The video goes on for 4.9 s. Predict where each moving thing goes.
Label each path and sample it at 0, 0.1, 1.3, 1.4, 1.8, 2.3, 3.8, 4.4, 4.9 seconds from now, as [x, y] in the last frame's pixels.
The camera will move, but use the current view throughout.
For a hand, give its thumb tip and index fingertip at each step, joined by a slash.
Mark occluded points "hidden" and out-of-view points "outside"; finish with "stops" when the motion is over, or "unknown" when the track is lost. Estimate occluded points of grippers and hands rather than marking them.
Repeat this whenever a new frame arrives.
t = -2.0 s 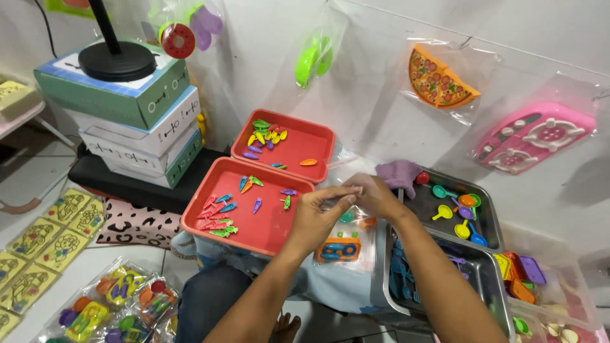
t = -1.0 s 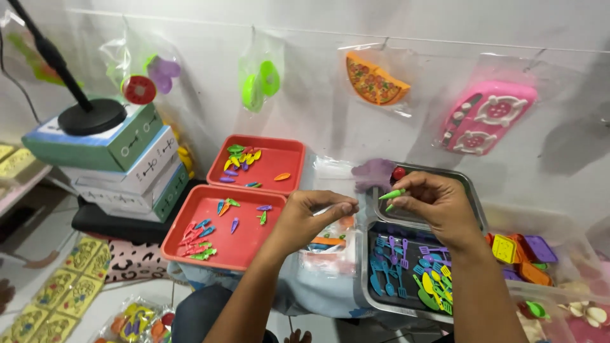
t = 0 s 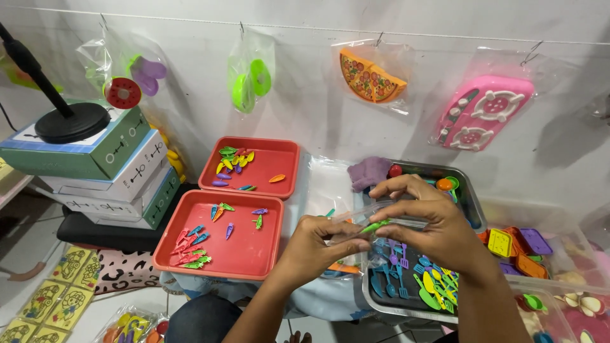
clear plastic bag with orange toy basket: [347, 251] [347, 252] [329, 240] [333, 243] [333, 242] [333, 244] [343, 237] [348, 227] [357, 210]
pair of small green toy vegetables: [373, 228] [369, 228] [354, 215] [355, 211] [379, 194] [378, 197] [352, 226] [354, 229] [358, 231]
left hand: [366, 247]/[368, 234] [363, 244]/[365, 238] [341, 220]/[344, 200] [345, 226]/[341, 196] [343, 229]/[347, 221] [344, 230]/[347, 221] [339, 230]/[341, 219] [341, 229]/[343, 217] [347, 248]/[348, 223]
right hand: [381, 237]/[376, 225] [380, 235]/[371, 225] [343, 234]/[341, 228] [346, 233]/[345, 225] [365, 212]/[366, 202] [377, 198]/[370, 191] [363, 226]/[356, 207] [358, 227]/[363, 225] [362, 230]/[366, 224]

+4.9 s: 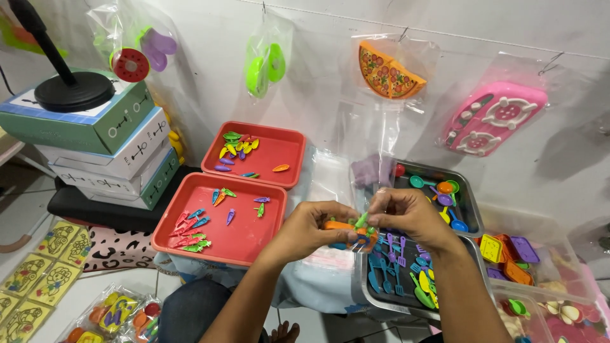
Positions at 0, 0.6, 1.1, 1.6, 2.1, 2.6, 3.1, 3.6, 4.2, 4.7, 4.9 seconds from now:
clear plastic bag with orange toy basket: [365, 202] [364, 192] [363, 201] [361, 189] [361, 192] [358, 192] [358, 190] [353, 187] [323, 240] [315, 241] [315, 243]
pair of small green toy vegetables: [364, 223] [363, 210] [362, 224] [361, 210] [361, 212] [355, 209] [355, 214] [353, 214] [332, 255] [321, 261] [320, 264]
left hand: [353, 238]/[355, 214] [346, 234]/[351, 201] [345, 235]/[355, 204] [344, 226]/[351, 193] [343, 223]/[349, 192] [341, 219]/[347, 193] [341, 218]/[346, 192] [341, 218]/[345, 193] [328, 195]/[335, 180] [329, 196]/[333, 186] [330, 198]/[334, 188]
right hand: [369, 222]/[372, 216] [374, 212]/[371, 197] [375, 220]/[376, 220] [376, 196]/[377, 190] [367, 203]/[368, 196] [363, 203]/[362, 190] [372, 197]/[369, 188] [362, 206]/[359, 189] [341, 242]/[337, 236] [357, 209]/[356, 200] [358, 214]/[356, 204]

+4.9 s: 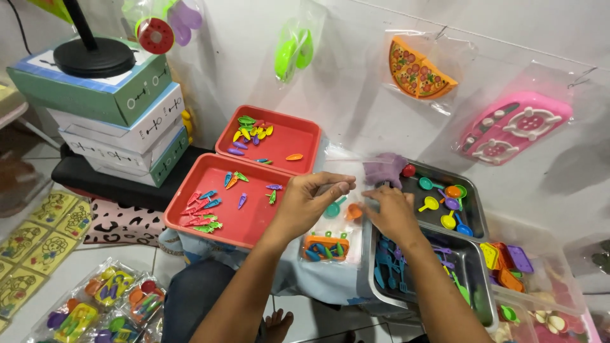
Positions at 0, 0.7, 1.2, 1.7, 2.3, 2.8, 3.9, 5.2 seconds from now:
clear plastic bag with orange toy basket: [329, 231] [323, 235] [340, 230] [341, 228] [341, 217] [355, 226] [333, 203] [366, 204]
small orange toy pot: [355, 212] [427, 172] [377, 188] [356, 195] [350, 202] [345, 219] [325, 188] [348, 207]
small teal toy pan: [333, 210] hidden hidden hidden hidden hidden [350, 182] [454, 170]
left hand: [349, 187]/[353, 178] [354, 197]/[359, 186] [360, 202]/[362, 183] [359, 194]/[366, 180] [360, 187]/[366, 178] [359, 239]/[365, 210] [336, 206]/[338, 188] [354, 218]/[358, 206]
right hand: [363, 207]/[361, 198] [444, 178]/[449, 167] [388, 203]/[394, 190] [385, 204]/[417, 156] [366, 202]/[363, 198] [402, 189]/[399, 188] [364, 192]/[366, 188] [474, 176]/[492, 164]

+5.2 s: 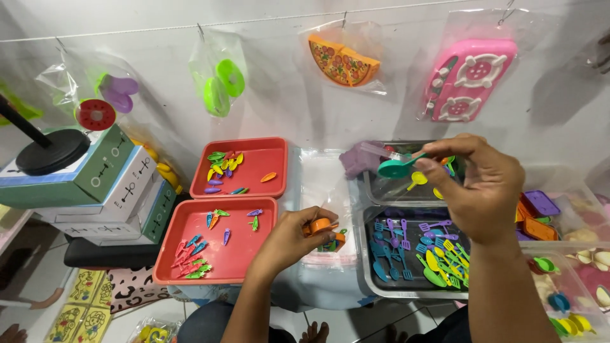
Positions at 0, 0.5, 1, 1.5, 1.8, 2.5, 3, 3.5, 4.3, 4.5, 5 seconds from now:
clear plastic bag with orange toy basket: [338, 217] [337, 222] [333, 228] [325, 208] [333, 208] [331, 211] [327, 227] [326, 223] [319, 216] [323, 193] [317, 206]
small orange toy pot: [320, 226] [319, 225] [320, 226] [312, 216] [317, 218] [315, 219] [311, 215] [319, 221] [312, 220] stops
small teal toy pan: [395, 169] [378, 190] [347, 225] [337, 217] [340, 219] [338, 218] stops
left hand: [329, 236]/[331, 222] [330, 236]/[332, 222] [332, 239]/[334, 222] [331, 228]/[329, 207] [333, 229]/[330, 208] [332, 226]/[328, 209] [327, 222]/[322, 205] [318, 209]/[321, 197] [300, 203]/[306, 197] [299, 201]/[301, 194] [293, 199]/[289, 192]
right hand: [420, 168]/[431, 151] [393, 184]/[392, 167] [394, 172]/[423, 122] [341, 202]/[343, 196] [339, 205]/[335, 194] [329, 210]/[322, 195] [340, 216]/[333, 194] [347, 216]/[340, 196] [355, 198]/[349, 196] [355, 196]/[351, 191] [352, 194]/[355, 174]

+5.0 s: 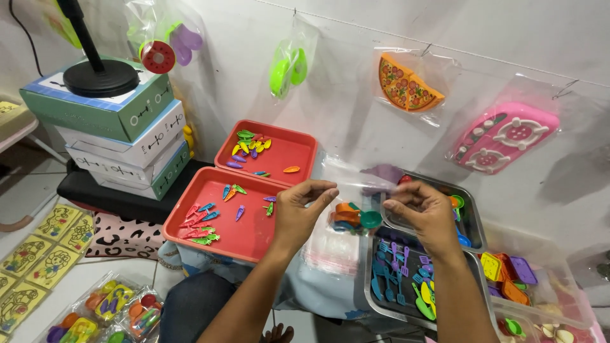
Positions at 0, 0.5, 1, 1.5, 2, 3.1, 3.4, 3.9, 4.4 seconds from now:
clear plastic bag with orange toy basket: [353, 206] [359, 211] [372, 220] [355, 195] [358, 195] [363, 214] [363, 214] [371, 216] [368, 217]
small orange toy pot: [345, 214] [347, 216] [359, 217] [338, 193] [342, 192] [358, 215] [359, 216] [367, 219] [365, 219]
small teal toy pan: [369, 219] [372, 221] [388, 224] [366, 193] [368, 190] hidden hidden hidden hidden
left hand: [337, 193]/[334, 186] [338, 194]/[337, 187] [366, 250]/[367, 215] [357, 225]/[347, 211] [363, 223]/[348, 212] [330, 207]/[366, 200] [335, 209]/[377, 207] [347, 215]/[384, 217] [350, 217]/[379, 212]
right hand: [386, 204]/[393, 187] [382, 209]/[386, 202] [398, 195]/[403, 191] [464, 177]/[397, 170] [373, 232]/[375, 197] [352, 231]/[367, 191] [359, 228]/[364, 193] [369, 229]/[370, 199] [367, 229]/[365, 198]

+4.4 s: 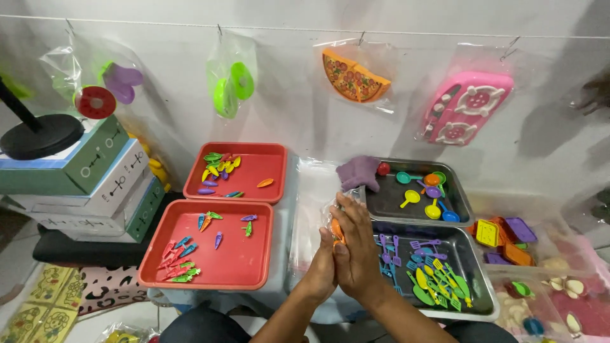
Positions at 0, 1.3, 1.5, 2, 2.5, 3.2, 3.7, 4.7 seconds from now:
clear plastic bag with orange toy basket: [338, 225] [367, 281] [365, 273] [362, 265] [364, 265] [350, 245] [360, 245] [377, 248]
small orange toy pot: [336, 228] [353, 276] [350, 268] [351, 262] [353, 259] [337, 246] [341, 248] [369, 236]
small teal toy pan: hidden [378, 270] [375, 262] [375, 261] [377, 259] [362, 237] [363, 240] [390, 240]
left hand: [321, 230]/[354, 214] [332, 256]/[353, 244] [327, 257]/[346, 245] [369, 295]/[368, 279] [374, 291]/[368, 269] [360, 264]/[359, 249] [369, 217]/[366, 212] [368, 278]/[367, 259]
right hand: [336, 240]/[330, 208] [380, 288]/[377, 274] [378, 290]/[376, 275] [397, 256]/[384, 237] [416, 218]/[400, 218] [381, 252]/[376, 241] [390, 249]/[386, 238] [427, 211]/[436, 197]

